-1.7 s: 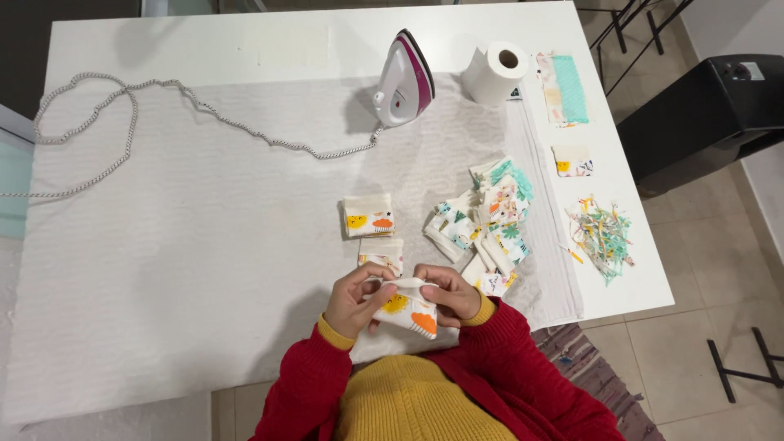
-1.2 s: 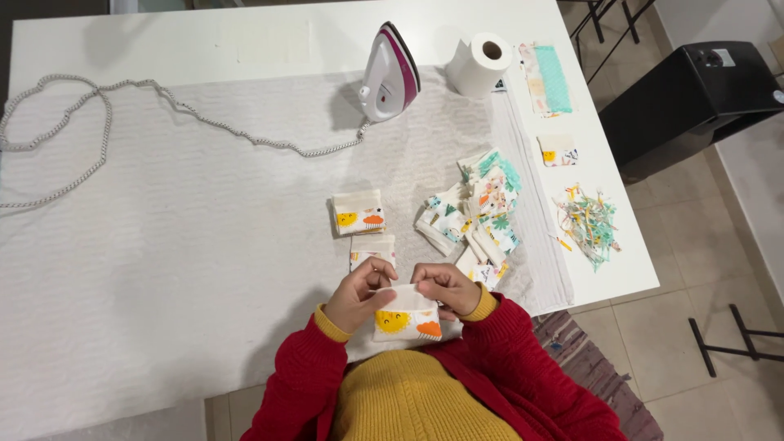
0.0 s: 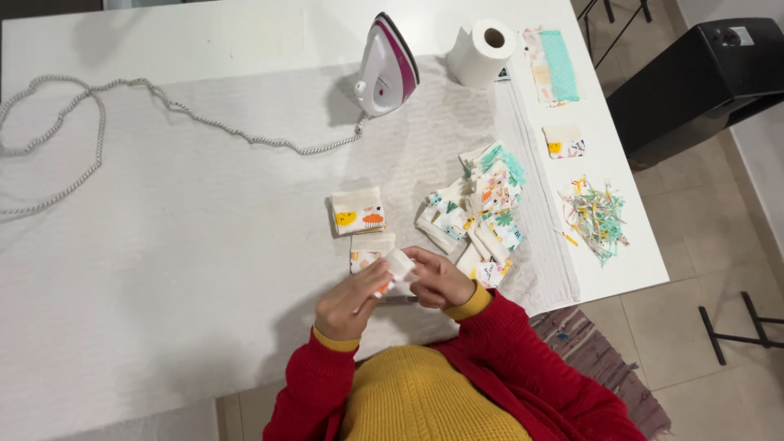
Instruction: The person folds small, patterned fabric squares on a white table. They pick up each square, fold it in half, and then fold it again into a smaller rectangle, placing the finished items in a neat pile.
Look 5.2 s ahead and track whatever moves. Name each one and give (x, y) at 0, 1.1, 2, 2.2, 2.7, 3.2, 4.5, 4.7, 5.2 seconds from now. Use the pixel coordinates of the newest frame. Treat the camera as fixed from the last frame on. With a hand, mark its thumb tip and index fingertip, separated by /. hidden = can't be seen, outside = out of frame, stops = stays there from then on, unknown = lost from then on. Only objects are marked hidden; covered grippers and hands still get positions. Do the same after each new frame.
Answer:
fabric pouch with sun, cloud and pink star print: (392, 272) (379, 273) (373, 244) (369, 244) (381, 240) stops
fabric pouch with dark lettering and yellow print: (485, 268) (485, 268) (485, 268) (485, 268) (485, 262) (481, 276) (488, 274) (485, 277) (441, 249)
left hand: (388, 293)/(394, 275) (361, 262)/(358, 264) (378, 263)/(392, 235) (393, 262)/(392, 233) (417, 273)/(425, 250) (437, 285)/(455, 275) (431, 273)/(431, 266) (436, 281)/(437, 275) (438, 263)/(439, 231)
right hand: (418, 270)/(397, 257) (395, 272)/(396, 268) (391, 248)/(398, 243) (435, 269)/(440, 259) (481, 284)/(482, 273) (473, 303)/(475, 294) (473, 295)/(482, 285) (474, 286)/(479, 282) (439, 281)/(443, 272)

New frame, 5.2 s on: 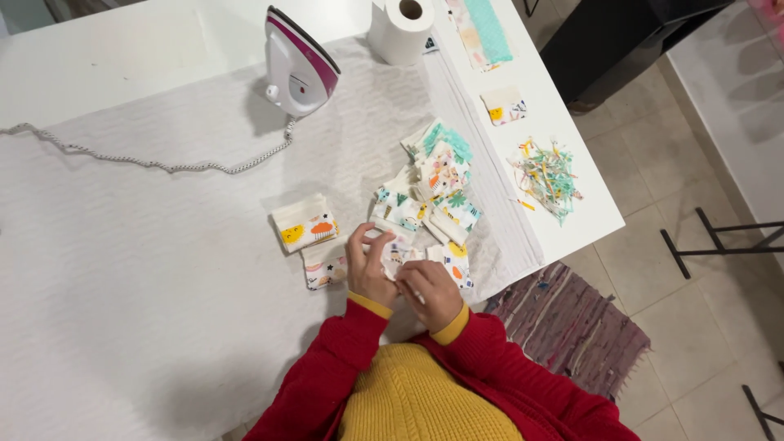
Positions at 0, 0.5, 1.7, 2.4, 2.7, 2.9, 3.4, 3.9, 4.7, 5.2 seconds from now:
fabric pouch with dark lettering and yellow print: (396, 254) (376, 256) (389, 273) (386, 284) (401, 271) (394, 272) (386, 277) (376, 286) stops
left hand: (397, 265)/(390, 234) (377, 247)/(359, 236) (375, 261)/(375, 249) (387, 268)/(373, 255) (394, 290)/(392, 276) (385, 295)/(393, 291) (367, 285)/(378, 271) (344, 264)/(356, 258) (338, 265)/(333, 239) (369, 284)/(369, 273)
right hand: (401, 285)/(402, 276) (386, 283)/(379, 268) (398, 264)/(395, 252) (391, 283)/(395, 269) (394, 258)/(402, 239) (389, 256)/(388, 241) (385, 265)/(381, 250) (403, 276)/(393, 297) (405, 282)/(394, 300) (387, 270)/(386, 269)

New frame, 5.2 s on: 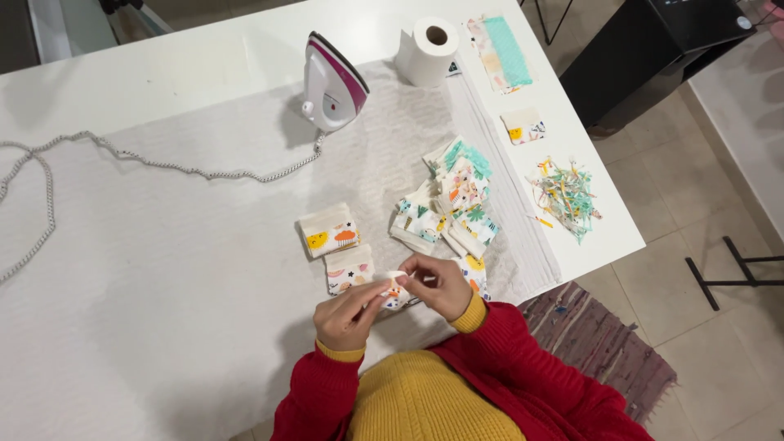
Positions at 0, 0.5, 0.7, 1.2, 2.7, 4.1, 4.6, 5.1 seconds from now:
fabric pouch with dark lettering and yellow print: (393, 289) (385, 272) (381, 272) (369, 286) (392, 287) (364, 285) (342, 262) (335, 256)
left hand: (384, 291)/(384, 279) (364, 284)/(359, 263) (349, 279)/(347, 261) (351, 270)/(355, 268) (369, 279)/(367, 275) (351, 288)/(340, 286) (346, 273)/(341, 255) (353, 276)/(354, 258)
right hand: (401, 279)/(400, 278) (405, 277)/(399, 260) (404, 271)/(398, 262) (398, 281)/(394, 271) (405, 260)/(411, 264) (391, 272)/(390, 265) (366, 256)/(370, 237) (358, 278)/(345, 258)

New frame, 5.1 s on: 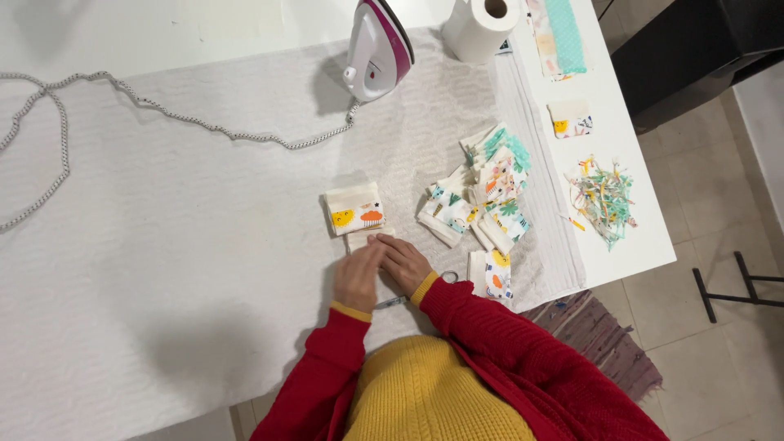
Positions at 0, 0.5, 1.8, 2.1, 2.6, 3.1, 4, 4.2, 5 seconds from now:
fabric pouch with pale peach and yellow print: (491, 273) (491, 273) (455, 274) (438, 267) (422, 265) (412, 270) (416, 283) (410, 284) (408, 284)
left hand: (375, 263)/(379, 246) (396, 282)/(382, 241) (441, 279)/(443, 270) (432, 274)/(428, 265) (431, 265)/(412, 261) (420, 257)/(403, 242) (423, 307)/(422, 299) (407, 302)/(423, 287) (386, 264)/(400, 284)
right hand: (380, 265)/(370, 244) (425, 267)/(419, 248) (471, 275)/(485, 261) (447, 281)/(459, 271) (424, 301)/(426, 290) (413, 300)/(424, 288) (439, 267)/(440, 258) (433, 277)/(431, 260) (437, 296)/(417, 296)

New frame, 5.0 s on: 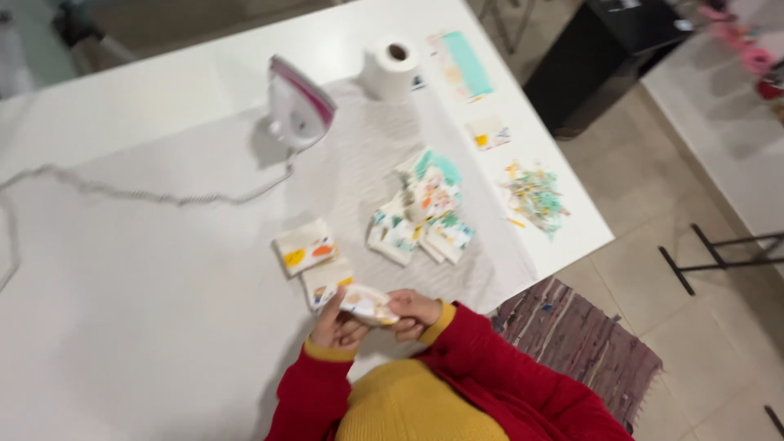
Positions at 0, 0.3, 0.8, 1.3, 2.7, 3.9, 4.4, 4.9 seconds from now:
fabric pouch with pale peach and yellow print: (369, 305) (378, 307) (387, 300) (392, 304) (374, 305) (383, 311) (367, 293) (335, 279)
left hand: (337, 289)/(355, 305) (340, 288)/(361, 308) (354, 304)/(376, 312) (350, 300)/(382, 303) (357, 296)/(351, 289) (353, 300)/(354, 298) (339, 289)/(338, 294) (314, 284)/(306, 281)
right hand: (392, 308)/(375, 314) (405, 310)/(393, 327) (408, 277)/(395, 294) (415, 283)/(388, 315) (391, 297)/(396, 309) (378, 287)/(381, 287) (381, 292)/(370, 288) (344, 267)/(356, 261)

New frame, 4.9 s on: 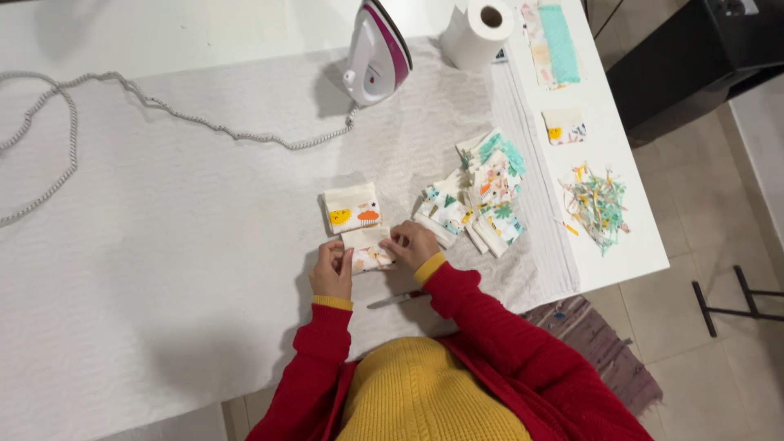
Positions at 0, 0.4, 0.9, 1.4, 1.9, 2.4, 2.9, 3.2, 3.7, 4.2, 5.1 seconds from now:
fabric pouch with green leaf print: (441, 220) (441, 220) (442, 217) (436, 240) (456, 259) (453, 254) (457, 272) (442, 268) (420, 285) (384, 290) (416, 284)
left hand: (349, 251)/(342, 246) (399, 269)/(388, 232) (406, 273)/(403, 240) (429, 251)/(431, 246) (451, 263)/(451, 251) (456, 264)/(438, 237) (441, 267)/(433, 274) (442, 262)/(425, 252) (426, 270)/(423, 254) (392, 271)/(388, 251) (395, 284)/(412, 281)
right hand: (382, 242)/(394, 238) (395, 245)/(397, 235) (438, 233)/(442, 228) (443, 262)/(446, 254) (457, 269)/(461, 258) (466, 265)/(471, 258) (458, 294)/(464, 274) (449, 292)/(453, 283) (420, 313)/(420, 302) (383, 317)/(389, 308) (426, 275)/(423, 265)

